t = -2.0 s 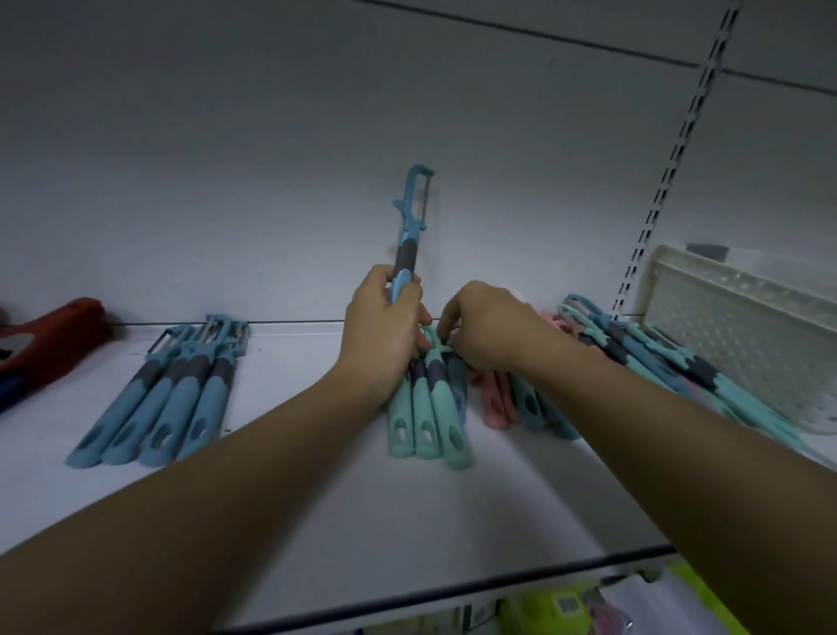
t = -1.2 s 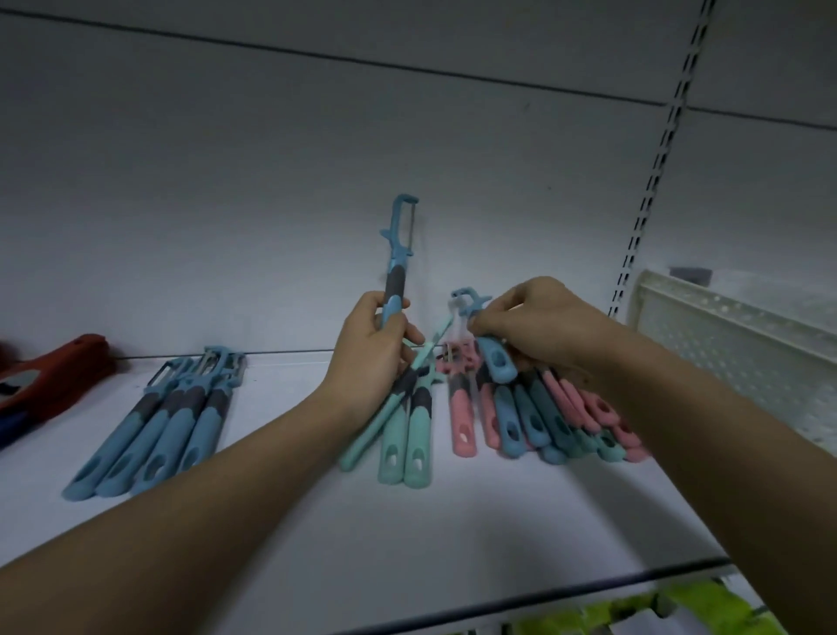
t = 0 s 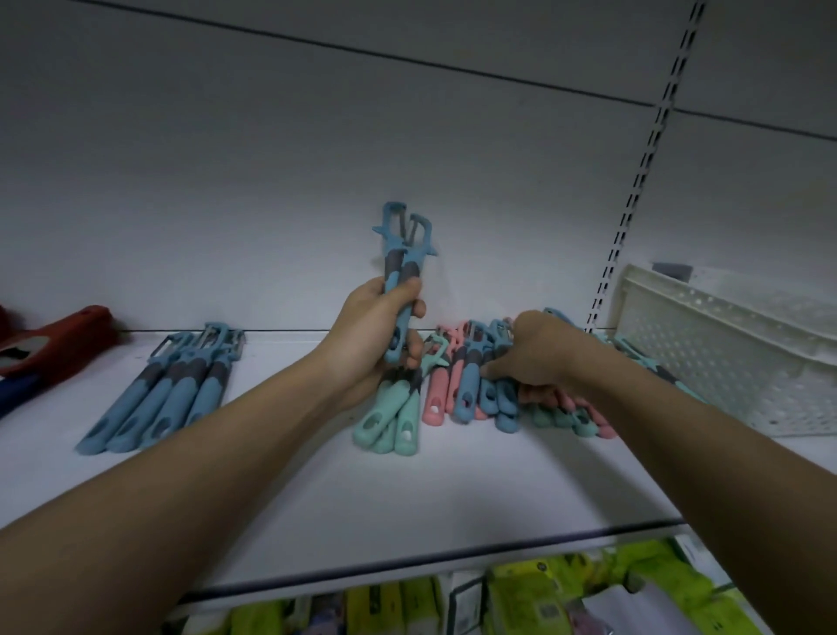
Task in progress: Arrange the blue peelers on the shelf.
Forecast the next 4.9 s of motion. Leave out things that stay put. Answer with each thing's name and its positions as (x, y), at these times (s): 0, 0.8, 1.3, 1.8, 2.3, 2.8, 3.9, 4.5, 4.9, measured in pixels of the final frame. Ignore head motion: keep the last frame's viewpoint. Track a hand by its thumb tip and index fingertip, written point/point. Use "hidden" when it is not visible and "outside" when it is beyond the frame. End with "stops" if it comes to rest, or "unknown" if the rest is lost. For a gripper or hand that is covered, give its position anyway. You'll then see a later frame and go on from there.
bunch of blue peelers: (402, 275) (395, 282) (385, 269) (401, 282) (419, 297) (398, 296) (400, 286) (255, 227) (192, 262)
pair of blue peelers: (472, 372) (472, 372) (480, 366) (501, 344) (437, 318) (413, 313) hidden hidden hidden
left hand: (416, 278)/(419, 295) (426, 274)/(431, 293) (418, 281)/(411, 289) (433, 302)/(424, 301) (433, 273)/(462, 282) (443, 306)/(416, 285) (423, 258)/(452, 269) (308, 222)/(298, 223) (230, 309)/(216, 294)
right hand: (484, 366)/(514, 371) (440, 268)/(434, 300) (461, 376)/(499, 357) (483, 346)/(505, 370) (422, 306)/(436, 302) (494, 307)/(489, 326) (412, 263)/(420, 265) (302, 325)/(300, 330) (314, 347)/(309, 361)

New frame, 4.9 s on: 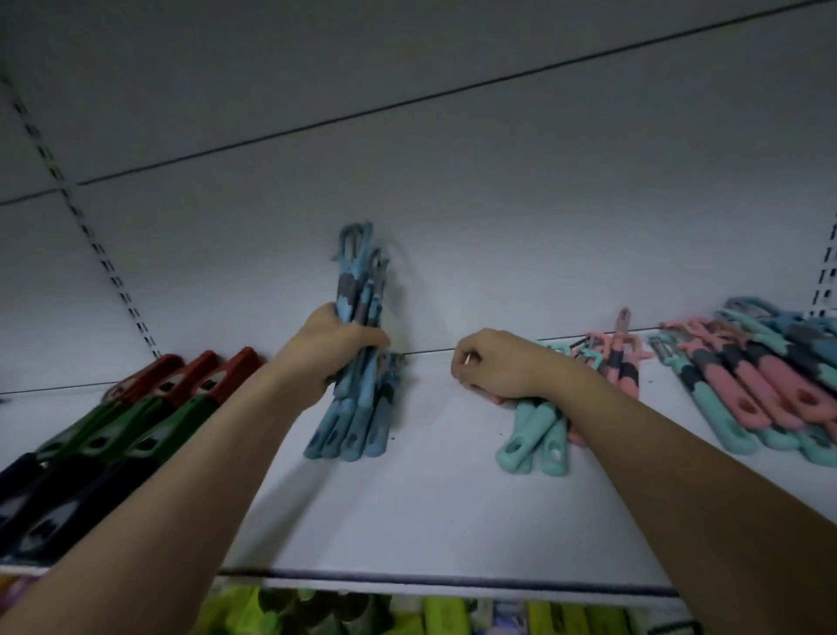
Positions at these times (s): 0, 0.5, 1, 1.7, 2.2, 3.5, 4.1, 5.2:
bunch of blue peelers: (357, 308) (377, 371) (371, 404) (373, 403) (378, 402) (415, 393) stops
bunch of blue peelers: hidden hidden hidden hidden hidden (808, 331) (750, 299) (808, 309)
left hand: (388, 341)/(377, 330) (398, 377)/(356, 336) (366, 357)/(364, 356) (365, 363)/(374, 378) (392, 381)/(389, 366) outside (749, 279)/(774, 305) (818, 296)/outside
right hand: (459, 366)/(457, 379) (460, 365)/(460, 379) (405, 384)/(375, 357) (415, 406)/(403, 409) (411, 411)/(401, 398) outside (777, 315)/(783, 313) outside

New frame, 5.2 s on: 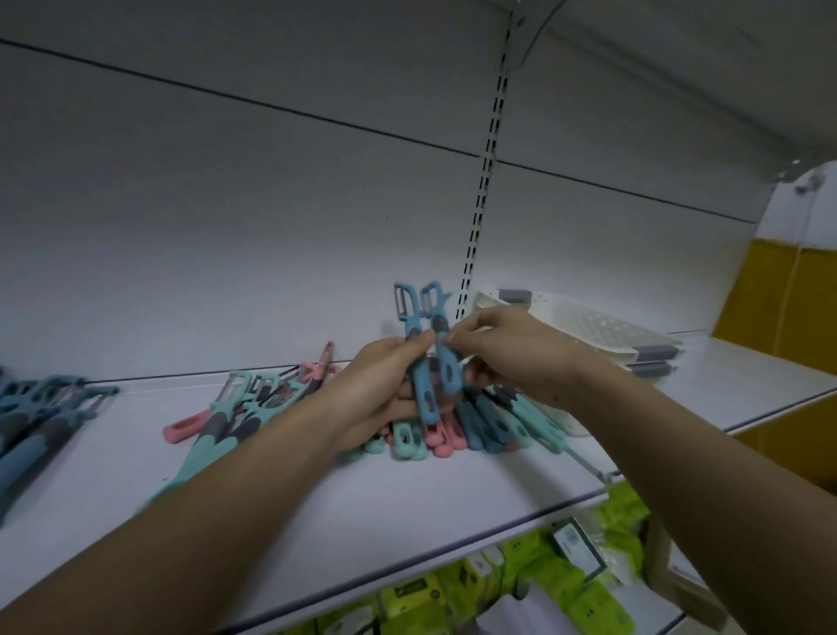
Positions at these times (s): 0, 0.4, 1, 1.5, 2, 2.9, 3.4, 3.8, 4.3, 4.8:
bunch of blue peelers: (429, 347) (403, 338) (396, 336) (403, 345) (403, 350) (389, 325) (377, 334) (368, 340) (357, 337) (358, 307)
blue peeler: hidden hidden hidden hidden (439, 345) (437, 347) (418, 323) hidden hidden hidden
blue peeler: hidden hidden hidden hidden hidden (459, 429) (459, 429) (459, 429) (459, 388) (339, 319)
left hand: (434, 338)/(449, 356) (419, 342)/(416, 352) (406, 331)/(416, 345) (411, 339)/(421, 350) (413, 342)/(427, 358) (415, 322)/(412, 334) (396, 319)/(402, 326) (396, 334)/(392, 336) (391, 344)/(381, 337) (394, 303)/(392, 308)
right hand: (449, 337)/(442, 351) (480, 384)/(490, 395) (480, 372)/(476, 392) (450, 359)/(450, 362) (456, 356)/(458, 341) (442, 374)/(447, 380) (413, 340)/(422, 337) (462, 353)/(459, 371) (457, 369)/(471, 383) (438, 296)/(406, 306)

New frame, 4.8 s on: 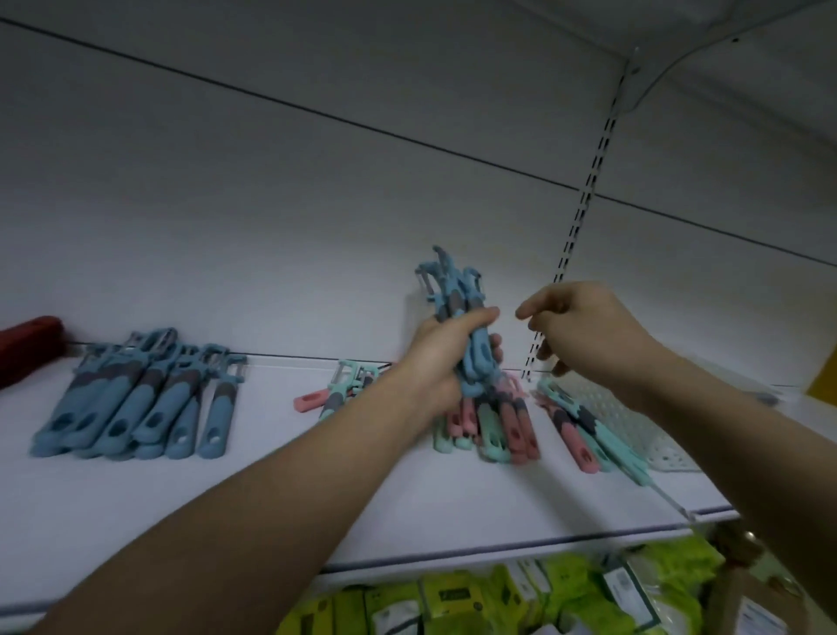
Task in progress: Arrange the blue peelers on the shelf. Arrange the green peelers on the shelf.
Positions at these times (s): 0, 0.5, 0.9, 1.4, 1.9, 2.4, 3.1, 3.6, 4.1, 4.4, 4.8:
bunch of blue peelers: (462, 318) (196, 330) (203, 360) (183, 386) (181, 392) (189, 382) (164, 387) stops
bunch of mint green peelers: (343, 390) (343, 390) (343, 390) (343, 390) (343, 390) (343, 390) (343, 390) (415, 400) (416, 397) (388, 387) (354, 377)
bunch of pink peelers: (405, 390) (405, 390) (405, 390) (405, 390) (405, 390) (405, 390) (428, 395) (445, 400) (458, 402) (455, 398) (457, 387)
left hand: (499, 319)/(495, 323) (205, 367)/(196, 356) (223, 386)/(158, 332) (177, 367)/(173, 370) (130, 350)/(124, 367) (212, 396)/(188, 359) (329, 363)/(330, 324) (423, 426)/(408, 416) (419, 434)/(416, 402) (397, 394)/(395, 386) (378, 384)/(355, 372)
right hand: (545, 317)/(515, 322) (188, 447)/(189, 408) (223, 419)/(226, 414) (189, 422)/(203, 377) (243, 419)/(252, 398) (236, 419)/(224, 423) (391, 412)/(363, 378) (468, 438)/(458, 445) (460, 435)/(458, 392) (453, 439)/(438, 398) (448, 424)/(439, 398)

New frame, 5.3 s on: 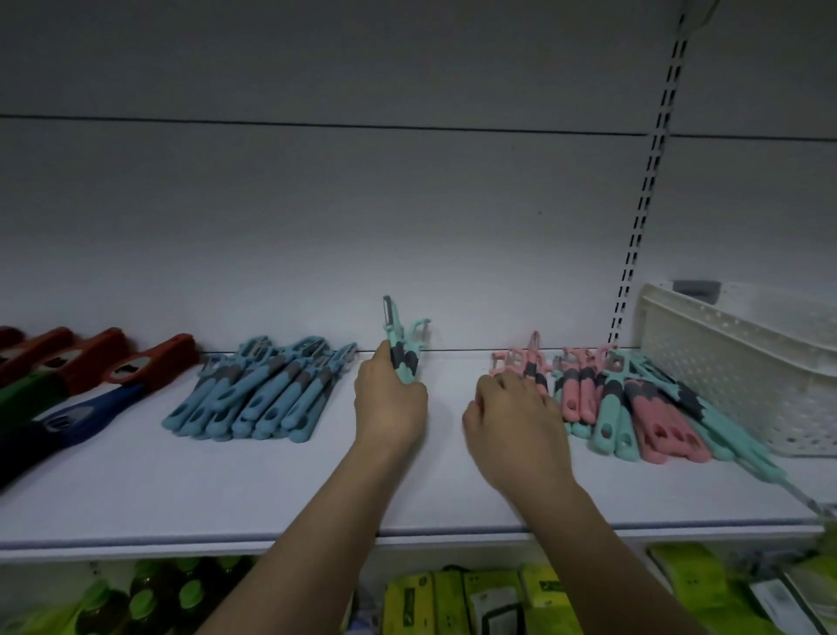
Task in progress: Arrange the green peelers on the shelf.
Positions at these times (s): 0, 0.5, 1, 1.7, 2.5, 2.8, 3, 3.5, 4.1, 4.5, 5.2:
bunch of mint green peelers: (403, 356) (415, 352) (393, 340) (421, 373) (406, 383) stops
pair of mint green peelers: (567, 404) (567, 404) (567, 404) (567, 404) (567, 404) (567, 404) (567, 404) (567, 404) (567, 404) (564, 388) (563, 337)
bunch of pink peelers: (521, 368) (522, 370) (525, 390) (525, 390) (525, 390) (525, 390) (525, 390) (525, 390) (519, 397) (517, 387) (520, 387)
left hand: (406, 385)/(408, 353) (441, 374)/(415, 341) (435, 346)/(408, 334) (425, 370)/(432, 377) (509, 390)/(513, 362) (563, 390)/(551, 397) (548, 389)/(540, 398) (523, 375)/(539, 363) (530, 342)/(534, 336) (542, 382)/(541, 409) (541, 393)/(550, 412)
right hand: (476, 397)/(479, 397) (483, 395)/(472, 384) (417, 415)/(415, 391) (437, 416)/(439, 425) (646, 394)/(629, 393) (574, 379)/(591, 391) (556, 387)/(581, 387) (547, 382)/(583, 355) (556, 336)/(568, 346) (559, 384)/(567, 378) (571, 354)/(581, 341)

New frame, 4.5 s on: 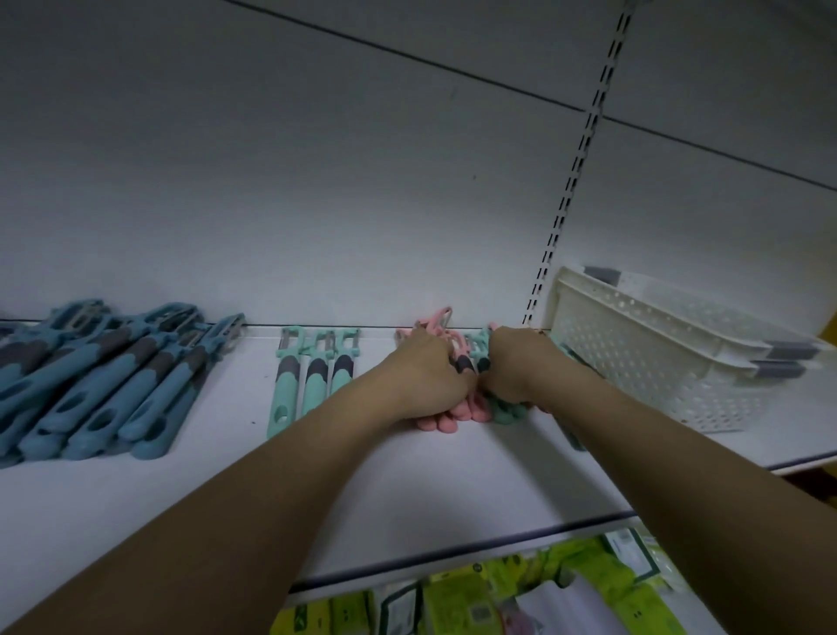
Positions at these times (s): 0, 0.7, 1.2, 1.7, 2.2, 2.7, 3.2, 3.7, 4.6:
bunch of mint green peelers: (313, 372) (313, 372) (313, 372) (313, 372) (338, 377) (363, 368) (326, 380) stops
pair of mint green peelers: (492, 373) (495, 317) (531, 280) (418, 292) (339, 367) (364, 363) (324, 374) stops
pair of mint green peelers: (561, 409) (561, 409) (561, 409) (561, 409) (561, 409) (561, 409) (558, 399) (542, 405) (573, 339)
bunch of pink peelers: (447, 373) (449, 373) (491, 373) (489, 374) (486, 374) (486, 374) (474, 361) (462, 357) (472, 365)
left hand: (472, 367)/(471, 397) (473, 379)/(479, 401) (483, 375)/(489, 380) (342, 303)/(341, 287) (373, 379)/(339, 339) (391, 369)/(364, 338) (540, 416)/(533, 379) (523, 401)/(511, 363) (501, 401)/(500, 380)
right hand: (485, 368)/(492, 361) (500, 336)/(509, 322) (534, 301)/(533, 293) (410, 308)/(410, 313) (382, 375)/(365, 382) (413, 375)/(378, 362) (562, 383)/(573, 385) (520, 401)/(535, 398) (561, 337)/(550, 343)

